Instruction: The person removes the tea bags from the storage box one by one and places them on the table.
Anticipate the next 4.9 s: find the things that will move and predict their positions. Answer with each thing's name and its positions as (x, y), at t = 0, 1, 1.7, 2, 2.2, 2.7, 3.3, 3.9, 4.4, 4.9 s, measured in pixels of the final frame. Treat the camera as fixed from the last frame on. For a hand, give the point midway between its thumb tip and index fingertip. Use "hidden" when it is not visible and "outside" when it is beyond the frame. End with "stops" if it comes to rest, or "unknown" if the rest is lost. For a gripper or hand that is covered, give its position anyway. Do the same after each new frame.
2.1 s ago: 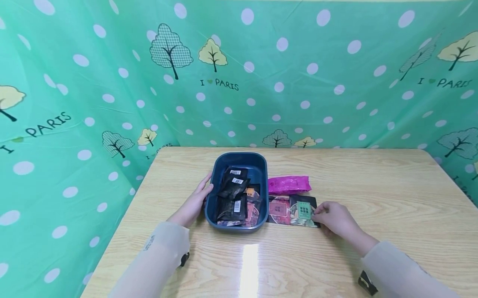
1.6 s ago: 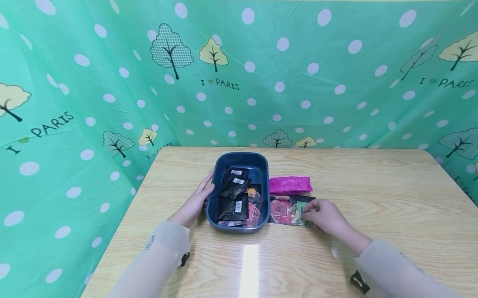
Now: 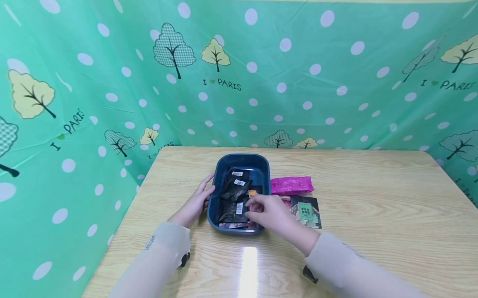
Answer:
white and black tea bag: (234, 210) (231, 212) (230, 212) (230, 212) (230, 212) (229, 211) (228, 209) (229, 207) (229, 201) (234, 192)
right hand: (243, 213) (233, 216) (233, 217) (234, 216) (234, 217) (233, 220) (231, 217) (231, 212) (235, 203) (243, 195)

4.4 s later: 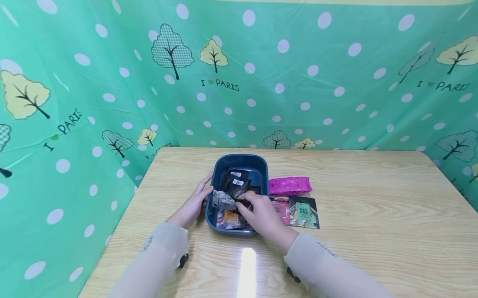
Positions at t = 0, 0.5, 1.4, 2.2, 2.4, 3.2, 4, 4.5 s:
white and black tea bag: (227, 201) (233, 193) (256, 191) (282, 197) (288, 197) (313, 205) (326, 212) (329, 213)
right hand: (233, 204) (242, 195) (267, 188) (294, 187) (300, 189) (326, 197) (338, 203) (340, 205)

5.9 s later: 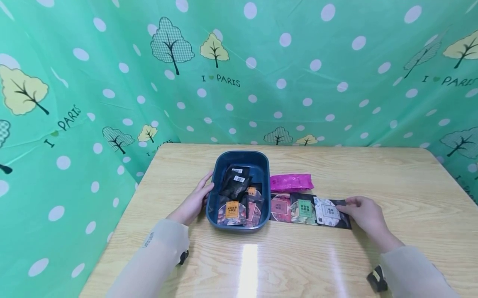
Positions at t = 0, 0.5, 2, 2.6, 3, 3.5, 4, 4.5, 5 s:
right hand: (342, 206) (342, 199) (255, 187) (237, 202) (236, 205) (234, 209) (234, 211) (235, 211) (236, 206)

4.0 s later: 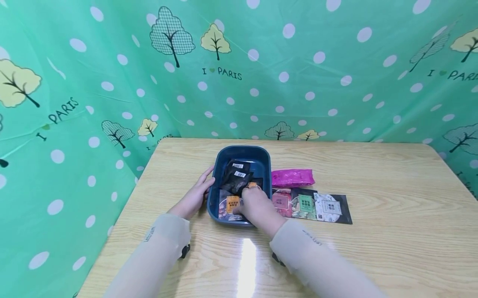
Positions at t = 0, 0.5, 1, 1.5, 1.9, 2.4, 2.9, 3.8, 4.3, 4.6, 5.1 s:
dark tea bag with orange label: (232, 206) (233, 206) (233, 206) (233, 205) (231, 204) (231, 204) (230, 199) (233, 193) (240, 189) (250, 184) (272, 184)
right hand: (235, 207) (236, 207) (237, 202) (238, 201) (237, 198) (236, 193) (235, 189) (238, 189) (248, 184) (259, 180) (284, 182)

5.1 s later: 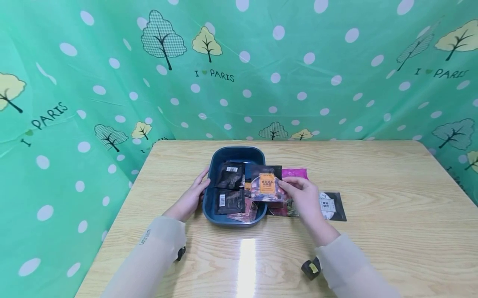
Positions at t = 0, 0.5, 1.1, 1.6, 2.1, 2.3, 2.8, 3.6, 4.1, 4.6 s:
dark tea bag with orange label: (267, 184) (291, 185) (321, 192) (338, 201) (344, 203) stops
right hand: (279, 181) (303, 184) (333, 190) (352, 200) (356, 203) (358, 202) (358, 204) (362, 203) (363, 200) (349, 187)

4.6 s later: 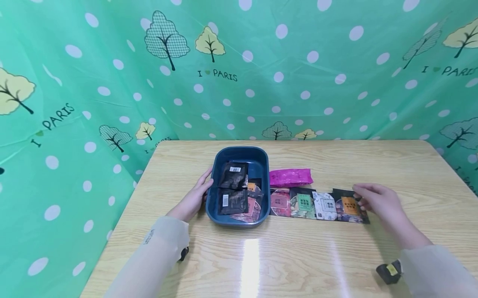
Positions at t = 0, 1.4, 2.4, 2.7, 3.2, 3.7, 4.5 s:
right hand: (354, 187) (284, 179) (240, 205) (237, 206) stops

